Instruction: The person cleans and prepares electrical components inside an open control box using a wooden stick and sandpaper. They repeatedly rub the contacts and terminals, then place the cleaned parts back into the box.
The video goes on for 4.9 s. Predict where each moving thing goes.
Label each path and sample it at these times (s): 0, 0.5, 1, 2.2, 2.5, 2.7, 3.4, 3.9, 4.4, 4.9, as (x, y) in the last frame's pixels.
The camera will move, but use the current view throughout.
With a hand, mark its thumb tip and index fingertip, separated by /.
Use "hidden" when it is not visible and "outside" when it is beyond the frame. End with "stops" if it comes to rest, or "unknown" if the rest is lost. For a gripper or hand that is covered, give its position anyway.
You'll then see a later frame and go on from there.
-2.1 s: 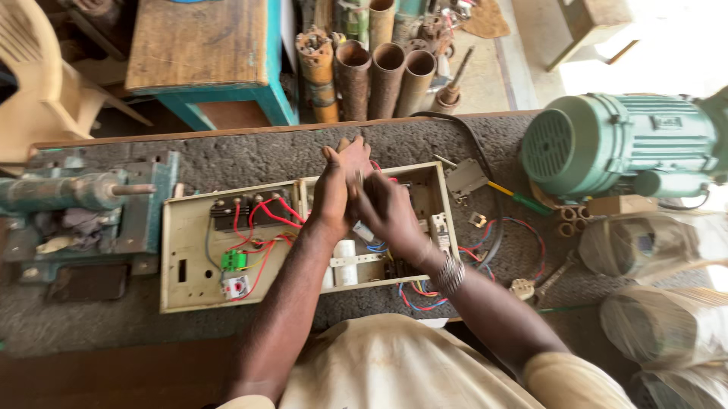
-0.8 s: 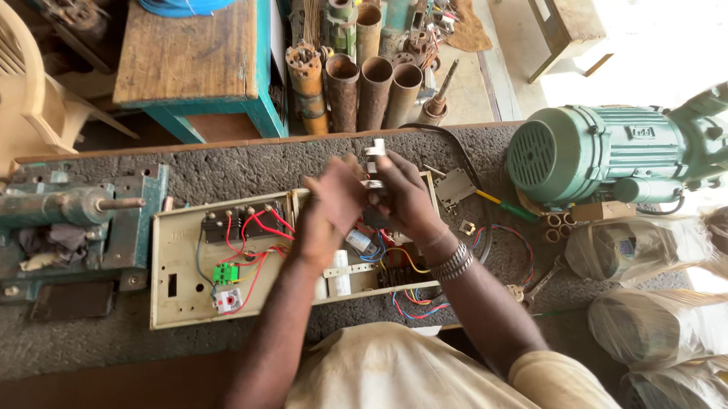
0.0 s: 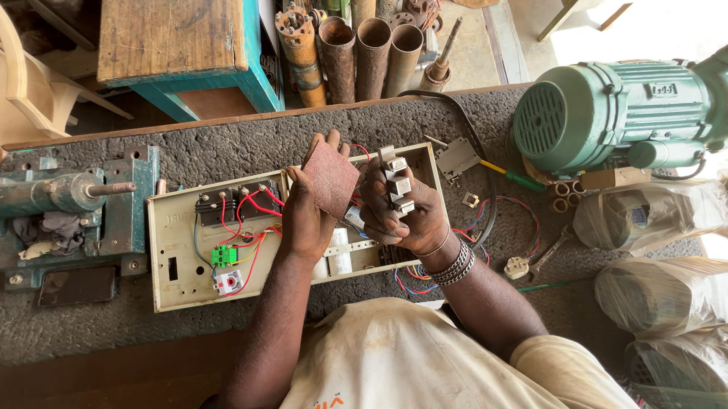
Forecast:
reddish-brown sandpaper piece: (330, 178) (333, 182) (322, 179) (332, 169) (329, 165) (325, 170) (323, 177) (328, 191) (309, 216) (316, 217)
E-shaped metal contactor core: (397, 182) (378, 185) (361, 184) (336, 212) (351, 180) (347, 182) (340, 196) (388, 156) (394, 193) (407, 200)
left hand: (290, 171)/(319, 133) (298, 182)/(313, 132) (280, 175)/(297, 126) (287, 162)/(337, 141) (289, 168)/(337, 142) (292, 166)/(350, 144) (282, 176)/(329, 144) (273, 182)/(330, 144) (260, 188)/(312, 182) (260, 193)/(328, 178)
right hand: (407, 177)/(383, 189) (395, 175)/(369, 185) (362, 194)/(356, 155) (341, 213)/(335, 175) (352, 202)/(347, 178) (353, 196)/(349, 151) (348, 200)/(342, 158) (388, 164)/(388, 130) (402, 192)/(382, 165) (424, 193)/(384, 167)

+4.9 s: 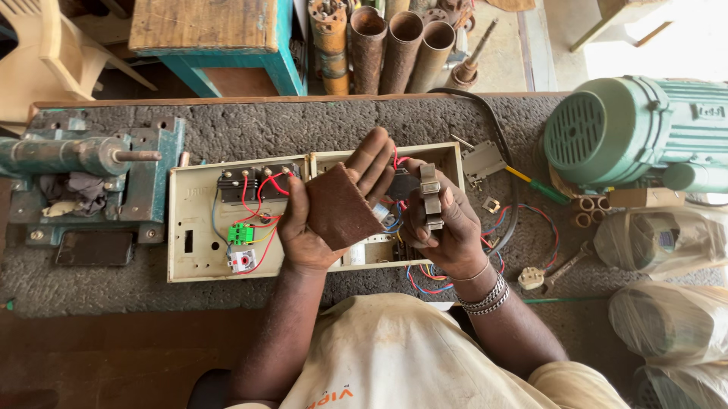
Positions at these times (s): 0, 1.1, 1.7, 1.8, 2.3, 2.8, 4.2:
reddish-brown sandpaper piece: (340, 208) (372, 176) (368, 188) (368, 190) (364, 201) (361, 192) (348, 169)
E-shaped metal contactor core: (431, 199) hidden (378, 163) (362, 189) (370, 176) (377, 163) hidden
left hand: (285, 178)/(357, 169) (358, 174)/(382, 161) (346, 175)/(371, 146) (336, 173)/(364, 143) (326, 171)/(375, 147) (321, 168)/(363, 136) (300, 147)/(338, 99)
right hand: (451, 193)/(410, 163) (383, 193)/(385, 145) (376, 179)/(385, 140) (368, 194)/(368, 151) (371, 200)/(380, 151) (374, 183)/(379, 144) (367, 186)/(366, 145)

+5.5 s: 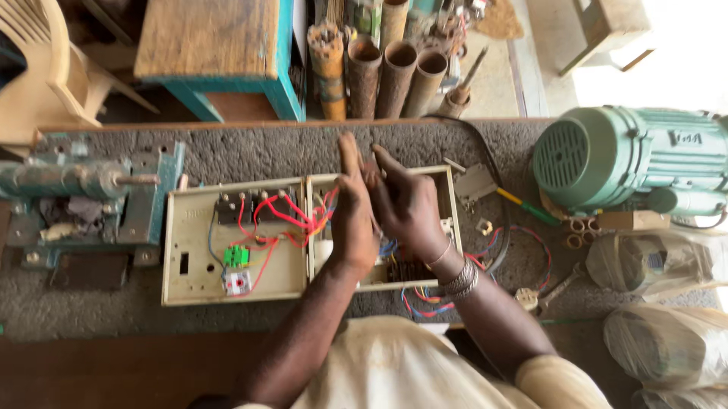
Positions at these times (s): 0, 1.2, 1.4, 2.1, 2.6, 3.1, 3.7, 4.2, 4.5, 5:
reddish-brown sandpaper piece: (369, 182) (347, 160) (344, 164) (323, 196) (333, 202) (343, 217) (347, 215) (327, 217) (330, 210) hidden
E-shaped metal contactor core: hidden hidden hidden (432, 194) (428, 203) (368, 200) (352, 211) (338, 217) (344, 211) (366, 210)
left hand: (331, 177)/(339, 134) (309, 154)/(317, 115) (308, 155)/(315, 116) (276, 181)/(301, 128) (305, 194)/(328, 147) (285, 165)/(336, 170) (300, 201)/(326, 186) (283, 170)/(308, 176) (284, 180)/(319, 187) (342, 167)/(353, 172)
right hand: (369, 190)/(375, 156) (367, 195)/(365, 160) (362, 193)/(367, 159) (451, 184)/(405, 160) (446, 199)/(401, 175) (369, 210)/(363, 173) (357, 215)/(349, 189) (352, 223)/(338, 208) (351, 216)/(349, 190) (370, 211)/(360, 202)

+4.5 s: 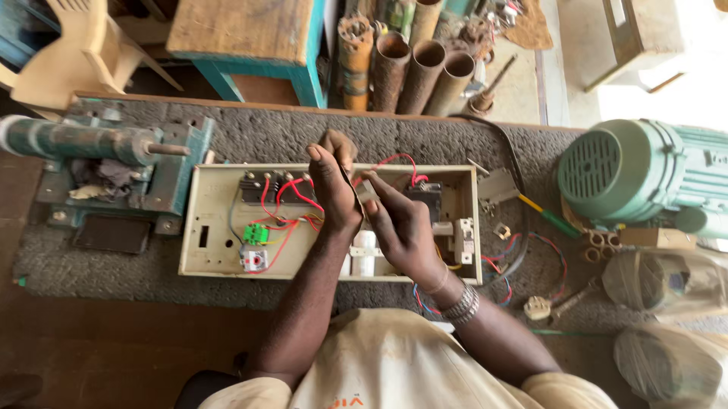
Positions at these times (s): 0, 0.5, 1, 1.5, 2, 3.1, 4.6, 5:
E-shaped metal contactor core: (366, 193) (387, 195) hidden hidden hidden (414, 197) hidden (394, 185)
left hand: (312, 156)/(343, 168) (371, 147)/(379, 155) (369, 131)/(373, 145) (392, 122)/(393, 137) (402, 122)/(399, 135) (315, 125)/(356, 154) (324, 139)/(373, 139) (340, 150)/(367, 149)
right hand: (373, 199)/(372, 173) (392, 196)/(381, 186) (386, 183)/(373, 176) (397, 176)/(384, 183) (401, 166)/(386, 175) (427, 181)/(389, 174) (385, 203)/(385, 170) (405, 188)/(387, 174)

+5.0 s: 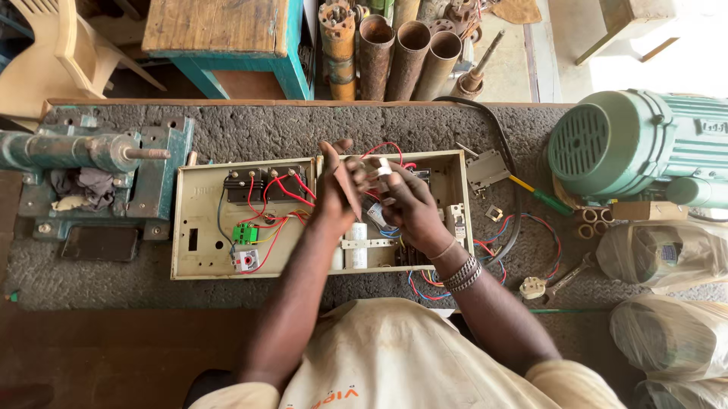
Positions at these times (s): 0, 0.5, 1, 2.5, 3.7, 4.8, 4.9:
reddish-brown sandpaper piece: (347, 190) (376, 255) (338, 232) (333, 207) (348, 200) (280, 197) (279, 195)
E-shaped metal contactor core: (381, 174) (354, 214) hidden (324, 224) (286, 207) (295, 217) (297, 215)
left hand: (323, 141)/(352, 138) (359, 243)/(355, 243) (322, 219)/(320, 222) (332, 217)/(324, 201) (292, 201)/(285, 197) (296, 204)/(286, 196) (300, 205)/(291, 198)
right hand: (392, 177)/(373, 163) (371, 217)/(361, 214) (367, 210)/(337, 224) (326, 218)/(332, 195) (345, 206)/(341, 199) (283, 207)/(266, 190) (290, 206)/(271, 191)

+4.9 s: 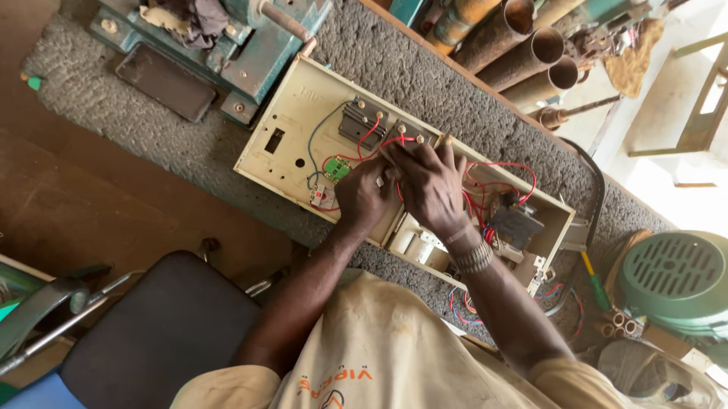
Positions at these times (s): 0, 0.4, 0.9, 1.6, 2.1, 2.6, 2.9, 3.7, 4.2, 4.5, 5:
reddish-brown sandpaper piece: (394, 156) (404, 155) (405, 165) (394, 149) (396, 160) (408, 161) (404, 183) (395, 154) (394, 148) (391, 148) (397, 141)
E-shaped metal contactor core: (382, 178) (386, 175) (381, 173) (378, 170) (380, 176) (379, 173) (383, 168) (377, 171) (376, 167) (373, 167) (376, 162)
right hand: (397, 173)/(388, 145) (406, 175)/(397, 149) (403, 179)/(396, 148) (401, 178)/(391, 147) (401, 179)/(390, 152) (404, 174)/(394, 145) (407, 201)/(397, 178) (400, 174)/(392, 144) (400, 174)/(387, 150) stops

